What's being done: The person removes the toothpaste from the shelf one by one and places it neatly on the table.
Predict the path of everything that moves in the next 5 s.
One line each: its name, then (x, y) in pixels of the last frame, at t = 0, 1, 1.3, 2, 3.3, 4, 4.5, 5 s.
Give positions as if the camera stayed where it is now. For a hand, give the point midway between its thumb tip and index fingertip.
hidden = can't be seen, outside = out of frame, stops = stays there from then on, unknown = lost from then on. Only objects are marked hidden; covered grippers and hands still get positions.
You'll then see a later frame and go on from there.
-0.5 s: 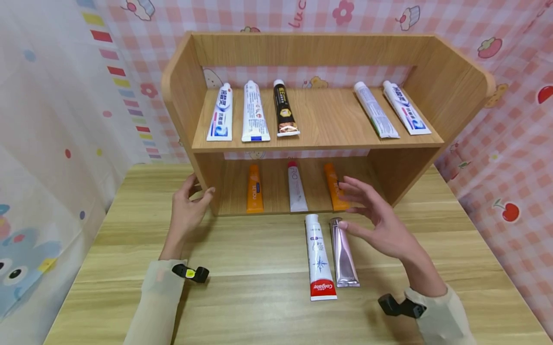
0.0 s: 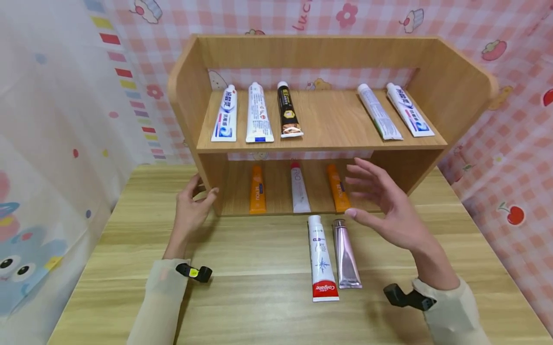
right hand: (348, 187) (354, 140) (351, 126) (338, 110) (308, 88) (291, 97) (285, 102) (283, 104)

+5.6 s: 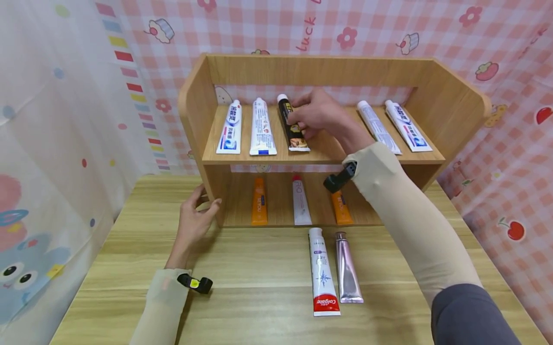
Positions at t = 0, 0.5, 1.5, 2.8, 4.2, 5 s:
black and gold toothpaste tube: (291, 124) (292, 120) (297, 122) (308, 134) (311, 172) (304, 201)
right hand: (288, 115) (289, 115) (294, 116) (305, 125) (310, 161) (302, 188)

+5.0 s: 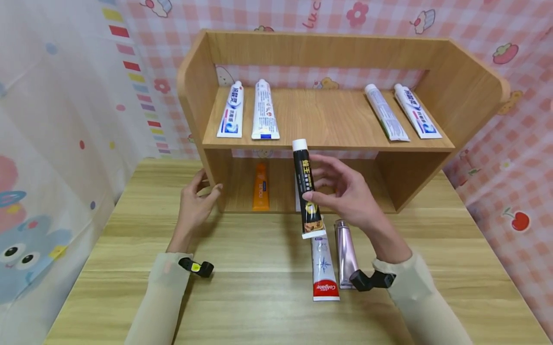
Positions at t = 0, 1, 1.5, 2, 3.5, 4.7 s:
black and gold toothpaste tube: (307, 190) (300, 213) (295, 226) (293, 238) (291, 256) (295, 257)
right hand: (305, 177) (297, 200) (293, 211) (290, 222) (288, 239) (300, 222)

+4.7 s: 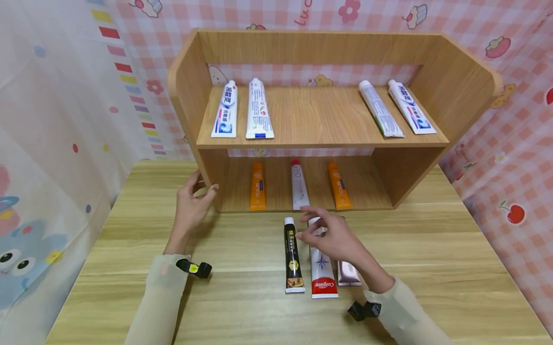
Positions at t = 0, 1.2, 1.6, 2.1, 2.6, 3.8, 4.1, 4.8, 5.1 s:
right hand: (297, 220) (317, 192) (329, 180) (347, 163) (366, 144) (386, 104) (383, 99) (377, 95) (377, 97)

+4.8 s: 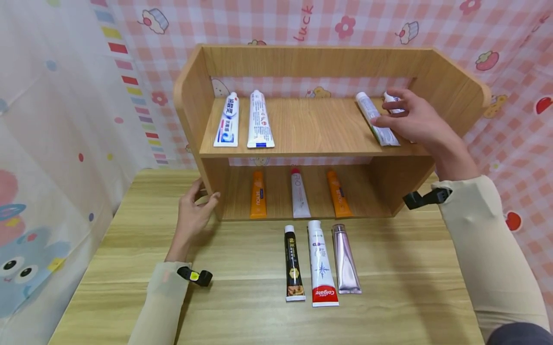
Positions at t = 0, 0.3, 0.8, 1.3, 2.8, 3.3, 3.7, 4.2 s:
silvery white toothpaste tube: (376, 120) (376, 119) (372, 120) (371, 119) (380, 116) (384, 121) (387, 127) (390, 142)
right hand: (373, 105) (373, 107) (367, 108) (364, 111) (374, 108) (377, 114) (380, 122) (383, 138)

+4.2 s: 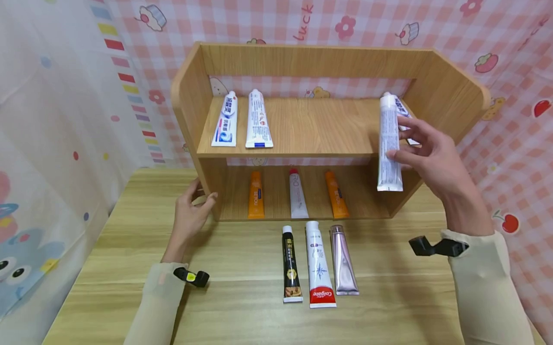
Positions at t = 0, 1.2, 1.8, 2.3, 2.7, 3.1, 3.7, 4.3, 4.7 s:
silvery white toothpaste tube: (390, 144) (384, 185) (382, 201) (377, 216) (374, 224) (375, 232) (371, 248) (368, 255) (365, 257)
right hand: (383, 139) (378, 178) (376, 194) (371, 207) (368, 215) (367, 223) (363, 237) (360, 243) (358, 245)

